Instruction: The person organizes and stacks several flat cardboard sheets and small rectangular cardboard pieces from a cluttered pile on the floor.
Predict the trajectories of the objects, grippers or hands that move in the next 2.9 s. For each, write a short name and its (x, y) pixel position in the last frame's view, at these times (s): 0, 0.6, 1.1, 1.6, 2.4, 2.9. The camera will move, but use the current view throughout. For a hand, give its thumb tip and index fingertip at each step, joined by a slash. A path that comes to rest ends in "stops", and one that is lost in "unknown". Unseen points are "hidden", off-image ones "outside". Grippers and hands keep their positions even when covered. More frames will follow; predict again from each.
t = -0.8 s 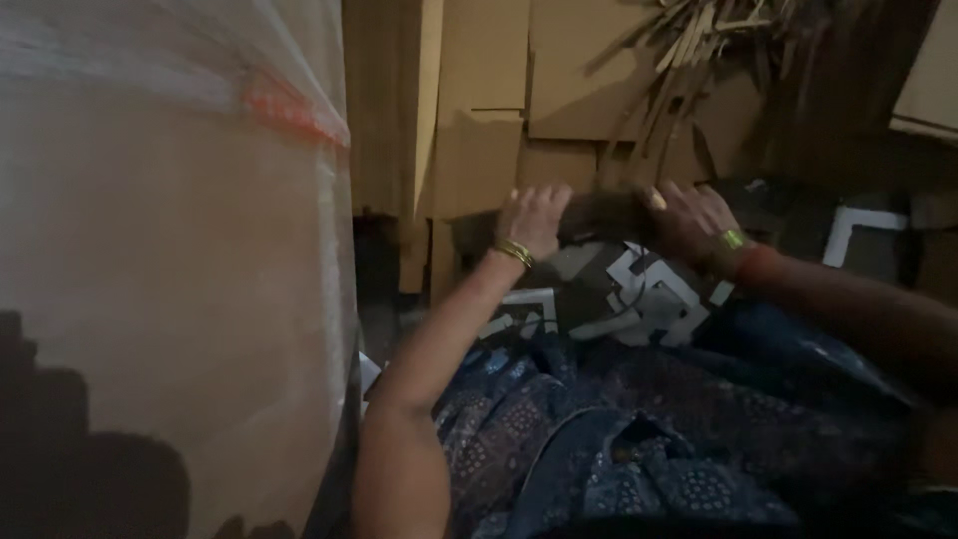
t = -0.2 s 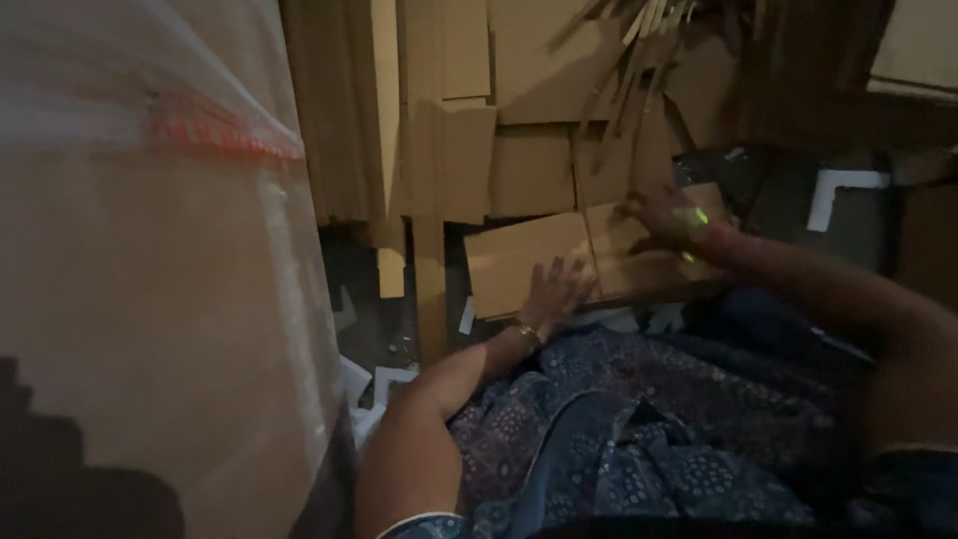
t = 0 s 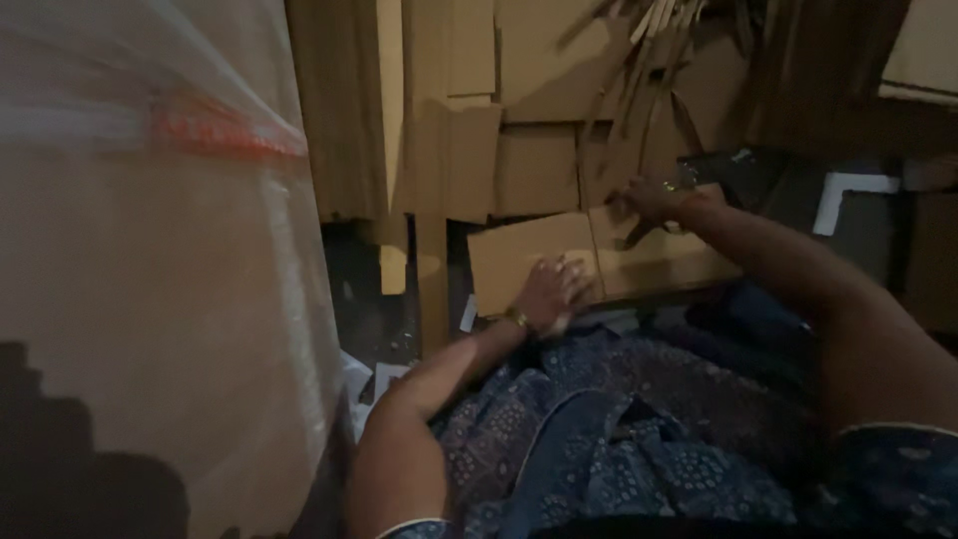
small rectangular brown cardboard stack: (531, 264) (528, 286) (503, 240) (509, 240) (509, 234) (457, 242)
small rectangular brown cardboard stack: (662, 247) (663, 297) (638, 233) (644, 232) (648, 215) (682, 234)
left hand: (573, 311)/(588, 271) (535, 274)/(562, 226) (548, 243)/(564, 218) (563, 248)/(575, 222) (532, 233)/(549, 211) (482, 227)/(467, 170)
right hand: (627, 251)/(614, 201) (649, 281)/(648, 245) (634, 257)/(620, 218) (620, 240)/(604, 208) (644, 218)/(637, 194) (704, 243)/(700, 203)

